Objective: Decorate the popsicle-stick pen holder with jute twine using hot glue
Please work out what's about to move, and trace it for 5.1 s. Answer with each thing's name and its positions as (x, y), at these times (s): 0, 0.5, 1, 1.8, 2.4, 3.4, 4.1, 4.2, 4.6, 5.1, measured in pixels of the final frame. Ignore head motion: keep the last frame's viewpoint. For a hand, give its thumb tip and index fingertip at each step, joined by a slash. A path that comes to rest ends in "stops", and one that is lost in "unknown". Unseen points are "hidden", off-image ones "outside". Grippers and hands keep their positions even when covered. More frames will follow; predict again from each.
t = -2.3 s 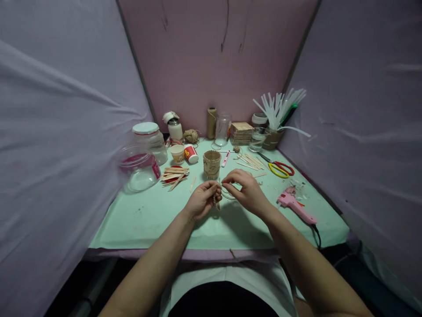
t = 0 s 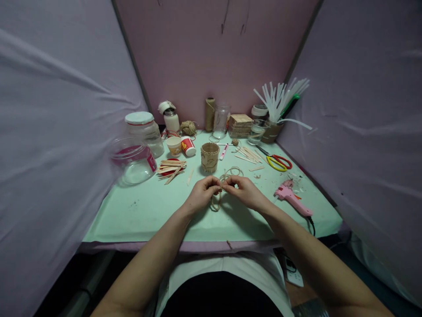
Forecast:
braided jute twine piece: (214, 207) (214, 208) (215, 211) (217, 214) (218, 214) (218, 208) (209, 176) (209, 175) (217, 210) (201, 186)
left hand: (222, 187)/(221, 187) (222, 187)/(220, 186) (226, 189)/(221, 190) (226, 188)/(222, 190) (226, 187)/(219, 185) (230, 181)/(226, 188) unknown
right hand: (223, 186)/(224, 191) (224, 184)/(224, 187) (225, 184)/(225, 188) (226, 183)/(226, 187) (226, 182)/(226, 187) (230, 180)/(226, 181) (242, 182)/(241, 191) (244, 182)/(242, 189) (245, 187)/(244, 197) (255, 165)/(255, 172)

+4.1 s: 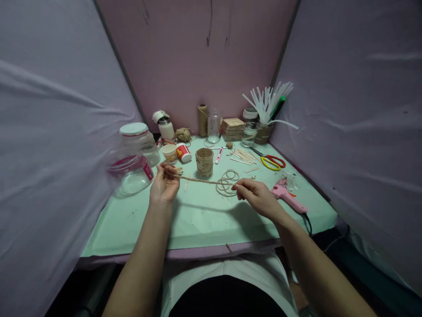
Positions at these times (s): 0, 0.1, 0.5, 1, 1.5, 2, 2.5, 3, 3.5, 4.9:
scissors with red and yellow handles: (264, 158) (264, 158) (264, 158) (264, 158) (266, 159) (262, 191) (242, 207) (243, 209) (249, 209) (242, 184)
braided jute twine piece: (204, 181) (204, 181) (214, 214) (197, 191) (211, 212) (193, 191) (192, 193) (193, 194) (193, 194) (198, 188)
right hand: (236, 185)/(236, 194) (238, 184)/(237, 192) (238, 189)/(239, 199) (249, 167)/(250, 173) (265, 161)/(271, 163) (254, 206)/(261, 190) (243, 220)/(246, 203) (244, 221)/(247, 208) (245, 218)/(256, 221) (227, 193)/(235, 192)

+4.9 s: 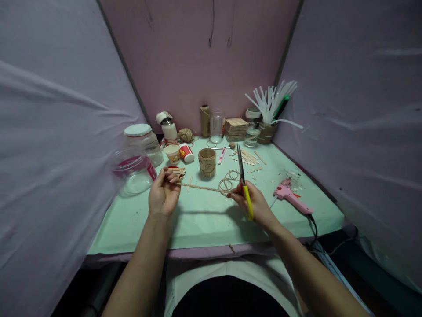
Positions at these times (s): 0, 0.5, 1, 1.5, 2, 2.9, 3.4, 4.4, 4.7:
scissors with red and yellow handles: (245, 184) (252, 179) (261, 185) (247, 206) (246, 210) (274, 158) (273, 157) stops
braided jute twine piece: (201, 188) (208, 207) (189, 204) (213, 186) (220, 189) (216, 189) (201, 196) (200, 198) (216, 197)
left hand: (164, 169)/(165, 169) (190, 187)/(183, 176) (225, 197)/(226, 200) (220, 180)/(217, 185) (226, 191)/(226, 193) (223, 187)/(219, 191) (211, 178)/(209, 184) (205, 180)/(207, 183) (220, 188)/(214, 187)
right hand: (230, 193)/(238, 192) (237, 188)/(246, 188) (247, 193)/(251, 195) (242, 215)/(251, 220) (240, 218)/(253, 226) (270, 163)/(279, 169) unknown

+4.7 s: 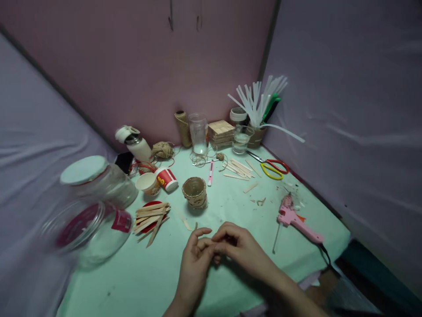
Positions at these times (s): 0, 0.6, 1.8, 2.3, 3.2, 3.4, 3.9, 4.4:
braided jute twine piece: (216, 259) (234, 250) (237, 258) (221, 251) (219, 236) (221, 237) (216, 241) (214, 239)
popsicle-stick pen holder: (194, 193) (194, 193) (204, 209) (210, 211) (208, 211) stops
left hand: (218, 241)/(210, 231) (208, 211)/(187, 207) (192, 220)/(211, 206) (217, 240)/(204, 204) (222, 242)/(206, 207) (216, 241)/(208, 208) (203, 245)/(214, 216) (200, 241)/(211, 212)
right hand: (212, 246)/(212, 244) (244, 222)/(249, 236) (247, 266)/(242, 269) (229, 249)/(225, 253) (224, 242)/(221, 239) (227, 242)/(226, 233) (235, 244)/(237, 245) (231, 242)/(234, 243)

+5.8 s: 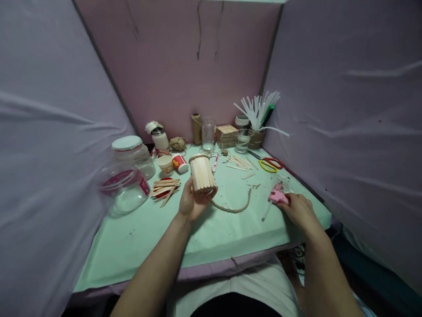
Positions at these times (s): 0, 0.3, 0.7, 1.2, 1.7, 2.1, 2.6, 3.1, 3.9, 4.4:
pink hot glue gun: (280, 196) (285, 191) (267, 196) (247, 204) (247, 203) (247, 203) (249, 202) stops
left hand: (194, 175)/(205, 170) (198, 177)/(203, 173) (203, 180)/(201, 172) (205, 182)/(203, 173) stops
right hand: (280, 201)/(284, 197) (283, 195)/(282, 192) (272, 203)/(256, 204) (252, 211)/(241, 215) (251, 210)/(243, 218) (251, 211)/(244, 218) (252, 208)/(246, 217) (254, 207)/(247, 217) stops

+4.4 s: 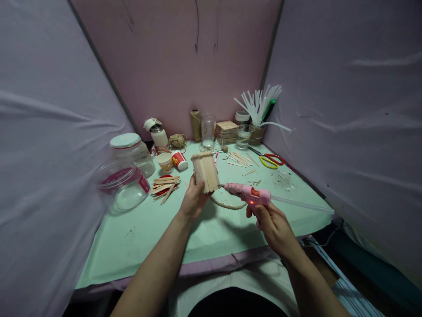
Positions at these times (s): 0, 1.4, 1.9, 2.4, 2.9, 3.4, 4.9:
braided jute twine piece: (233, 207) (248, 200) (231, 187) (228, 186) (227, 188) (227, 188) (220, 191)
popsicle-stick pen holder: (205, 172) (198, 170) (203, 171) (206, 173) (208, 174) (209, 175) (214, 176)
pink hot glue gun: (252, 196) (290, 197) stops
left hand: (205, 179)/(203, 168) (196, 172)/(198, 168) (204, 176)/(202, 169) (208, 179)/(206, 170) (210, 181)/(207, 170) (218, 188)/(209, 174) (211, 184)/(218, 176)
right hand: (255, 203)/(250, 216) (214, 200)/(217, 200) (226, 186)/(226, 187) (220, 186)/(221, 188) (221, 187)/(221, 189) (220, 188)/(222, 190) (224, 187)/(226, 190)

